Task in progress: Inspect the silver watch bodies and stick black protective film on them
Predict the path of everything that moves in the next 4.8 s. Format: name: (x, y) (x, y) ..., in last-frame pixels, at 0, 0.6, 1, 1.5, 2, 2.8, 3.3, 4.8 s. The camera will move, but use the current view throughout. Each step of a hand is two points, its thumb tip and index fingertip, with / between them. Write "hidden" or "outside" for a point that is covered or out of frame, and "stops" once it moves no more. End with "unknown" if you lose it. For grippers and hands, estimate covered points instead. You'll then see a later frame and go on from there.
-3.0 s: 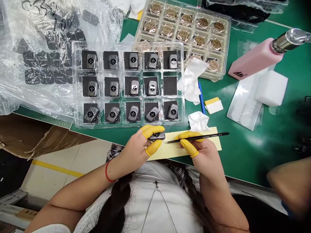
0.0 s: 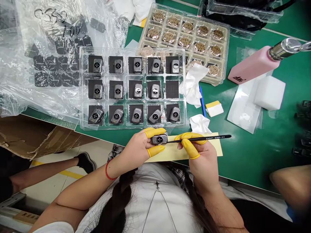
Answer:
black tweezers: (199, 139) (206, 146) (207, 151) (206, 151) (206, 150) (229, 145) (228, 144) (200, 143)
silver watch body: (159, 139) (160, 140) (161, 141) (161, 141) (161, 141) (160, 131) (173, 91) (173, 89)
silver watch body: (175, 66) (175, 66) (175, 66) (175, 66) (175, 66) (175, 66) (175, 66) (165, 137)
left hand: (165, 147)/(166, 131) (167, 153)/(165, 132) (168, 154)/(165, 132) (168, 152)/(166, 132) (167, 152)/(165, 132) (172, 135)/(166, 119) (179, 95)/(177, 82) (167, 144)/(168, 131)
right hand: (182, 139)/(182, 139) (189, 146)/(189, 145) (189, 149)/(188, 147) (188, 148)/(187, 149) (188, 147)/(187, 148) (208, 139)/(207, 138) (211, 141)/(203, 137) (182, 145)/(177, 143)

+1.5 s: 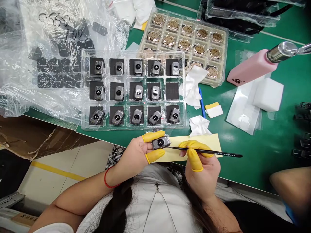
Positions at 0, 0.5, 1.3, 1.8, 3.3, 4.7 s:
black tweezers: (206, 151) (205, 151) (228, 146) (227, 145) (199, 144) (199, 142)
silver watch body: (161, 142) (161, 142) (160, 132) (173, 92) stops
silver watch body: (175, 68) (175, 68) (175, 68) (175, 68) (165, 138) (165, 136)
left hand: (168, 153)/(166, 133) (167, 153)/(165, 133) (172, 136)/(166, 120) (179, 97)/(176, 84) (167, 145)/(168, 132) (168, 144)/(169, 130)
right hand: (188, 149)/(187, 150) (188, 148)/(186, 149) (207, 141)/(206, 139) (210, 142)/(203, 138) (182, 146)/(177, 144) (186, 143)/(184, 145)

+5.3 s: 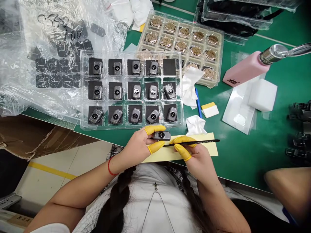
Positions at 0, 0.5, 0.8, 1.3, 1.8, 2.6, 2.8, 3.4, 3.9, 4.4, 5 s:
black tweezers: (191, 143) (193, 142) (197, 140) (197, 138) (196, 139) (216, 147) (208, 148) (208, 151) (206, 150) (207, 152) (223, 149)
silver watch body: (162, 135) (162, 134) (159, 133) (166, 164) (169, 159) (160, 141) (161, 141) (162, 141) (162, 143) (162, 144) (158, 134)
left hand: (166, 143)/(166, 130) (165, 142)/(165, 129) (161, 141)/(161, 126) (158, 163)/(164, 159) (161, 159)/(170, 156) (164, 150)/(163, 135) (167, 151)/(163, 133) (167, 154)/(163, 134) (167, 154)/(163, 135) (167, 153)/(163, 137) (165, 139)/(160, 124)
right hand: (174, 145)/(172, 147) (177, 143)/(176, 147) (182, 141)/(181, 143) (180, 139)/(180, 139) (179, 140)/(179, 143) (199, 144)/(198, 144) (192, 147)/(191, 145) (192, 148)/(189, 149) (190, 148)/(189, 148) (189, 151)/(189, 149) (202, 144)/(204, 141)

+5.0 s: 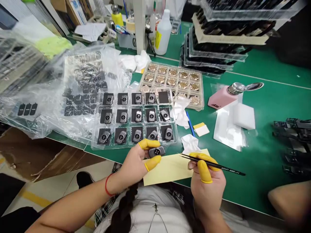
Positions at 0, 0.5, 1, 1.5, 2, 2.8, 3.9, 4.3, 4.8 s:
black tweezers: (213, 164) (215, 161) (213, 160) (199, 161) (195, 158) (201, 158) (198, 159) stops
silver watch body: (156, 152) (163, 95) (162, 98) stops
silver watch body: (151, 98) (152, 99) (152, 99) (160, 111) (163, 154) (162, 154) (163, 156) stops
left hand: (162, 156)/(158, 143) (165, 100)/(163, 92) (153, 101)/(147, 96) (159, 121)/(160, 111) (163, 161)/(164, 150) (163, 161)/(163, 148) (164, 164)/(165, 150) stops
right hand: (195, 160)/(197, 157) (198, 157)/(198, 156) (198, 157)/(198, 157) (184, 163)/(181, 161) (181, 160)/(179, 160) (189, 159)/(187, 159) (184, 158)/(183, 160) (185, 159)/(184, 159) (185, 160)/(184, 162)

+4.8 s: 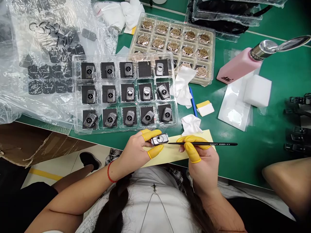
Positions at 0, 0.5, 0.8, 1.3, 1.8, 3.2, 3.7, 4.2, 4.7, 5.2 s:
black tweezers: (202, 144) (202, 144) (207, 144) (204, 141) (203, 141) (199, 148) (193, 144) (192, 142) (200, 141) (198, 142)
silver watch body: (160, 139) (160, 140) (159, 140) (158, 140) (144, 63) (142, 68) stops
silver watch body: (128, 69) (128, 69) (128, 69) (128, 69) hidden (133, 65) (156, 142) (156, 141) (157, 142) (157, 144)
left hand: (161, 148)/(162, 133) (160, 147)/(163, 134) (158, 147)/(163, 135) (163, 145)/(162, 132) (148, 64)/(141, 60) (136, 81)/(135, 68) (158, 149)/(161, 137) (158, 148)/(161, 135) (158, 149)/(162, 137) (161, 151)/(162, 138)
right hand: (185, 143)/(183, 145) (184, 143)/(182, 145) (188, 143)/(188, 143) (188, 139)/(189, 137) (188, 140)/(186, 140) (180, 149)/(178, 148) (177, 148)/(173, 148) (176, 147)/(174, 149) (186, 143)/(184, 145) (182, 143)/(181, 143)

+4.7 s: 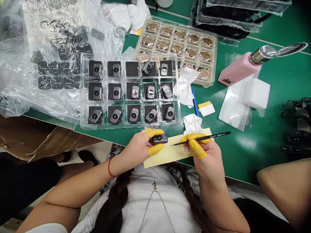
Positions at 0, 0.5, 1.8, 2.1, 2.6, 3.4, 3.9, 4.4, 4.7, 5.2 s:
black tweezers: (202, 138) (199, 139) (206, 136) (207, 138) (204, 137) (205, 138) (201, 139) (206, 141) (195, 140) (194, 138)
silver watch body: (159, 139) (160, 140) (132, 85) (132, 66) (130, 69) stops
silver watch body: (116, 70) (116, 70) (116, 70) (115, 69) (114, 68) (87, 35) (131, 101) (150, 135) (155, 137) (155, 137)
left hand: (160, 145)/(164, 134) (163, 147)/(165, 135) (139, 92)/(136, 80) (134, 69)/(127, 66) (116, 73)/(108, 70) (96, 39)/(104, 40) (137, 106)/(142, 95) (155, 141)/(156, 129) (157, 141)/(160, 131) (157, 141)/(161, 132)
right hand: (188, 140)/(186, 142) (184, 140)/(183, 140) (189, 137)/(187, 140) (190, 136)/(186, 139) (187, 137)/(184, 140) (188, 138)/(186, 139) (184, 138)/(184, 137) (186, 140)/(184, 139) (178, 142)/(175, 140) (178, 141)/(176, 141)

